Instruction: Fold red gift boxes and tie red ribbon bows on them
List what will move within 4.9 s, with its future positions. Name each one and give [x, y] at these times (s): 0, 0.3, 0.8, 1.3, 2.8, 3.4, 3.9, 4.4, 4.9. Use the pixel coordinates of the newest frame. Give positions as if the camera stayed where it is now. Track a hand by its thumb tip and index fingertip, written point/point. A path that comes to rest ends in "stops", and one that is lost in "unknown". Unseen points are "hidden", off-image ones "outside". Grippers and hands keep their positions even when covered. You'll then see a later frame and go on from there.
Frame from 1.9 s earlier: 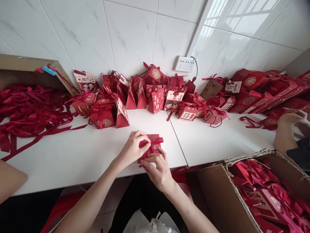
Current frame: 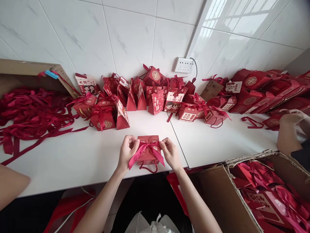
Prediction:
red gift box with gold lettering and ribbon bow: [148, 150] [148, 150] [146, 149] [148, 148] [156, 152] [171, 162] [186, 170] [202, 174] [283, 214]
left hand: [139, 140]/[135, 142] [139, 139]/[136, 141] [141, 139]/[139, 141] [140, 139]/[139, 141] [145, 146]/[142, 148] [169, 153]/[161, 153] [172, 160]/[165, 157] [184, 158]/[173, 162] outside
right hand: [160, 141]/[161, 147] [162, 141]/[163, 146] [147, 148]/[142, 147] [143, 159]/[143, 162] [160, 169]/[167, 136] [175, 184]/[183, 141] [191, 195]/[211, 145] [204, 199]/[237, 154] [257, 229]/outside

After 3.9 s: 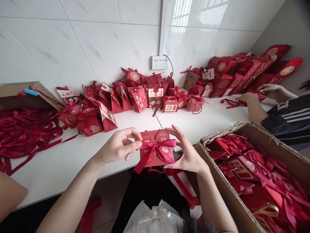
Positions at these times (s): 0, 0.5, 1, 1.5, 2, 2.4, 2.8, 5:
red gift box with gold lettering and ribbon bow: [156, 148] [167, 149] [213, 158] [259, 170] [265, 166] [260, 167] outside hidden
left hand: [142, 142]/[139, 143] [151, 139]/[145, 145] [218, 192]/[234, 194] [258, 196]/[280, 209] [270, 197]/[286, 202] [244, 146]/[247, 146] [220, 159]/[222, 153] [155, 138]/[160, 136]
right hand: [164, 168]/[173, 125] [173, 168]/[190, 127] [207, 177]/[271, 155] [240, 189]/outside [248, 185]/outside [245, 182]/outside outside [200, 130]/[199, 123]

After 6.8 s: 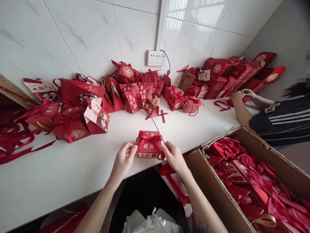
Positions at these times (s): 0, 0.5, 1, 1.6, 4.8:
red gift box with cream label and ribbon bow: [149, 145] [152, 142] [225, 168] outside hidden
left hand: [137, 146]/[137, 152] [132, 146]/[132, 146] [200, 159]/[203, 150] outside [174, 134]/[175, 131]
right hand: [160, 143]/[163, 152] [156, 148]/[160, 129] [277, 181]/[241, 171] outside [189, 107]/[199, 100]

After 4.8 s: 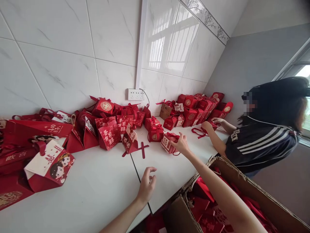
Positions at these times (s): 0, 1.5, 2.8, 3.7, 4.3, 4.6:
red gift box with cord handle and ribbon bow: [170, 143] [159, 177] [160, 183] [160, 182] [163, 181] [173, 184]
left hand: [155, 175]/[157, 171] [152, 170]/[152, 163] [162, 170]/[165, 172] [151, 168]/[150, 167] [158, 171]/[157, 170] [176, 216]/[184, 225]
right hand: [170, 140]/[177, 132] [164, 164]/[169, 170] [167, 171]/[175, 177] [167, 174]/[177, 181] [163, 194]/[164, 161] [175, 198]/[179, 172]

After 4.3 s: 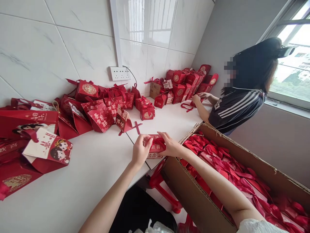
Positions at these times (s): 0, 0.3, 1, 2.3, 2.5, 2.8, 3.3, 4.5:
red gift box with cord handle and ribbon bow: [156, 146] [163, 144] [227, 148] [203, 137] stops
red gift box with round gold emblem and ribbon bow: [147, 111] [147, 111] [147, 111] [145, 110] [145, 109] [146, 130] [147, 145] [149, 144]
left hand: [151, 139]/[150, 139] [166, 163]/[172, 166] [183, 162]/[185, 166] [164, 168]/[169, 161] [144, 167]/[150, 161] [137, 156]/[137, 152] [145, 144]/[141, 149] [147, 136]/[150, 137]
right hand: [158, 156]/[156, 133] [166, 155]/[168, 135] [248, 152]/[222, 152] [141, 114]/[150, 107] [143, 112]/[152, 105] [145, 136]/[153, 119] [149, 130]/[150, 130] [154, 144]/[162, 151]

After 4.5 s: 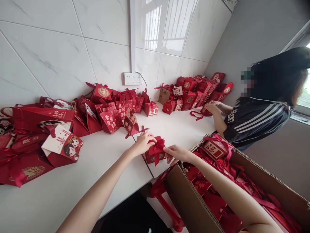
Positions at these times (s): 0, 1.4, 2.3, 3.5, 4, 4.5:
red gift box with round gold emblem and ribbon bow: [155, 151] [153, 152] [153, 151] [154, 149] [154, 149] [178, 164]
left hand: [153, 142]/[156, 144] [149, 142]/[145, 148] [147, 153]/[146, 158] [155, 161]/[155, 168] [148, 142]/[145, 148] [182, 198]/[188, 208]
right hand: [159, 152]/[167, 160] [159, 138]/[164, 145] [164, 156]/[166, 164] [162, 156]/[156, 135] [157, 157]/[158, 132] [180, 164]/[197, 141]

